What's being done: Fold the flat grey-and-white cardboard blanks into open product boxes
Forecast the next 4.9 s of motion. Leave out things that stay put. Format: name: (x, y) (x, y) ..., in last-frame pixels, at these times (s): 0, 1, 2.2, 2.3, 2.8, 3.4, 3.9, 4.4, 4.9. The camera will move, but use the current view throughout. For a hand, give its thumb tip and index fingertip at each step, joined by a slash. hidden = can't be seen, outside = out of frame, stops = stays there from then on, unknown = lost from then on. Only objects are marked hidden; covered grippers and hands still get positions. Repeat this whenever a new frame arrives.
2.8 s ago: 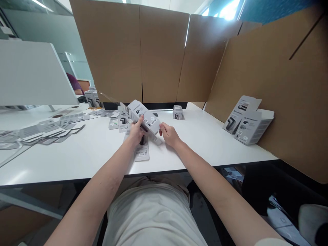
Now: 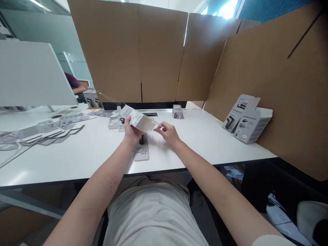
grey-and-white cardboard product box: (139, 120) (137, 117) (135, 117) (135, 117) (134, 118) (140, 119) (143, 119) (145, 121) (148, 120)
left hand: (131, 114)/(137, 115) (140, 114)/(142, 114) (137, 113)/(138, 114) (138, 114)/(140, 114) (131, 112)/(136, 115) (149, 117)/(152, 119) (147, 117)/(151, 120) (150, 121)/(153, 126) (154, 123)/(154, 121)
right hand: (152, 129)/(158, 130) (159, 118)/(162, 127) (160, 118)/(163, 128) (159, 119)/(162, 129) (152, 129)/(156, 116) (150, 131)/(158, 116) (151, 131)/(155, 118) (151, 132)/(154, 127) (158, 122)/(156, 119)

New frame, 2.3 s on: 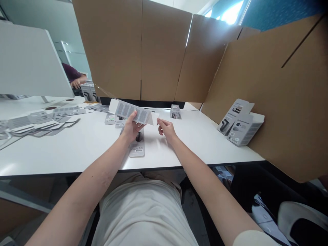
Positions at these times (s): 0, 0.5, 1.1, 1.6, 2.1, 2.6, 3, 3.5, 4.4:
grey-and-white cardboard product box: (133, 113) (132, 114) (139, 116) (141, 116) (143, 118) (146, 117) (170, 127) (273, 143) (269, 138)
left hand: (137, 110)/(138, 111) (129, 109)/(134, 111) (147, 114)/(150, 117) (146, 114)/(149, 117) (148, 118)/(150, 123) (152, 121)/(152, 119) (159, 142)/(156, 130) (160, 140)/(156, 135) (159, 137)/(155, 134)
right hand: (157, 117)/(159, 127) (149, 126)/(155, 114) (148, 129)/(156, 114) (149, 128)/(153, 116) (149, 129)/(151, 125) (156, 120)/(154, 117) (166, 135)/(169, 127) (254, 148)/(270, 145) (211, 116)/(213, 116)

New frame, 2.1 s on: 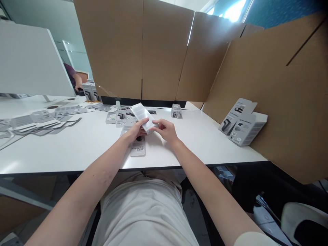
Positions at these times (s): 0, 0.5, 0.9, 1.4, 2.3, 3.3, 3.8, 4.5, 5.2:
grey-and-white cardboard product box: (143, 118) (147, 116) (171, 126) (276, 143) (272, 138) stops
grey-and-white cardboard product box: (137, 144) (137, 144) (137, 144) (137, 144) (137, 144) (156, 136) (143, 120) (141, 117) (134, 114)
left hand: (149, 118)/(151, 123) (153, 120)/(152, 118) (159, 141)/(156, 129) (161, 140)/(156, 134) (160, 136)/(155, 134) (147, 127)/(140, 122) unknown
right hand: (149, 128)/(152, 124) (157, 119)/(155, 116) (167, 135)/(169, 126) (256, 148)/(273, 145) (212, 115)/(215, 115) (150, 131)/(152, 127) (152, 123)/(150, 123) (153, 119)/(153, 130) (145, 133)/(144, 123)

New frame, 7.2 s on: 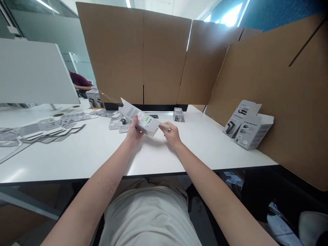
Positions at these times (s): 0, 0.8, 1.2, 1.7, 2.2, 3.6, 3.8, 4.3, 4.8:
grey-and-white cardboard product box: (141, 120) (142, 120) (148, 122) (151, 126) (143, 122) (149, 126) (149, 125) (141, 118) (137, 121)
left hand: (137, 115)/(137, 115) (138, 115)/(141, 117) (148, 119)/(150, 121) (147, 117)/(148, 119) (138, 113)/(142, 114) (143, 115)/(154, 122) (142, 114)/(152, 121) (132, 111)/(143, 114) (133, 115)/(142, 116)
right hand: (158, 125)/(158, 128) (153, 131)/(156, 132) (156, 130)/(162, 138) (156, 130)/(156, 124) unknown

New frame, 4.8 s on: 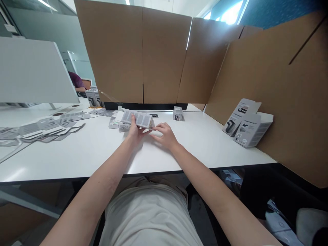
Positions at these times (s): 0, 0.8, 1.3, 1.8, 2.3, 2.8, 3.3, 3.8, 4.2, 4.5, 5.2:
grey-and-white cardboard product box: (137, 120) (134, 116) (134, 115) (133, 116) (136, 116) (133, 119) (141, 117) (142, 118) (144, 119) (145, 119) (149, 120)
left hand: (133, 114)/(142, 115) (139, 114)/(139, 115) (140, 114)/(138, 114) (135, 112)/(137, 114) (140, 114)/(143, 116) (125, 113)/(132, 114) (147, 116)/(150, 118) (148, 117)/(149, 118) (146, 117)/(150, 121) (148, 118)/(151, 121) (151, 120)/(153, 121)
right hand: (150, 134)/(150, 131) (158, 126)/(158, 122) (161, 126)/(164, 132) (158, 123)/(159, 130) (156, 124)/(158, 134) (148, 134)/(152, 122) (152, 130)/(159, 117) (152, 131)/(158, 119) (153, 129)/(157, 124) (152, 128)/(156, 122) (164, 121)/(159, 124)

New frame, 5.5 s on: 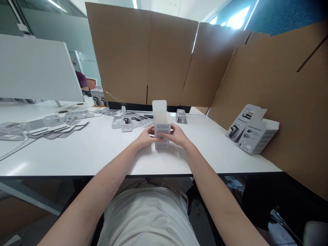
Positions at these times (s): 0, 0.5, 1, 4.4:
grey-and-white cardboard product box: (162, 128) (247, 147) (294, 154) (271, 139)
left hand: (165, 140)/(162, 128) (165, 145)/(162, 136) (165, 142)/(160, 137) unknown
right hand: (159, 133)/(162, 125) (238, 151)/(244, 149) (274, 153)/(298, 158) (183, 138)/(188, 142)

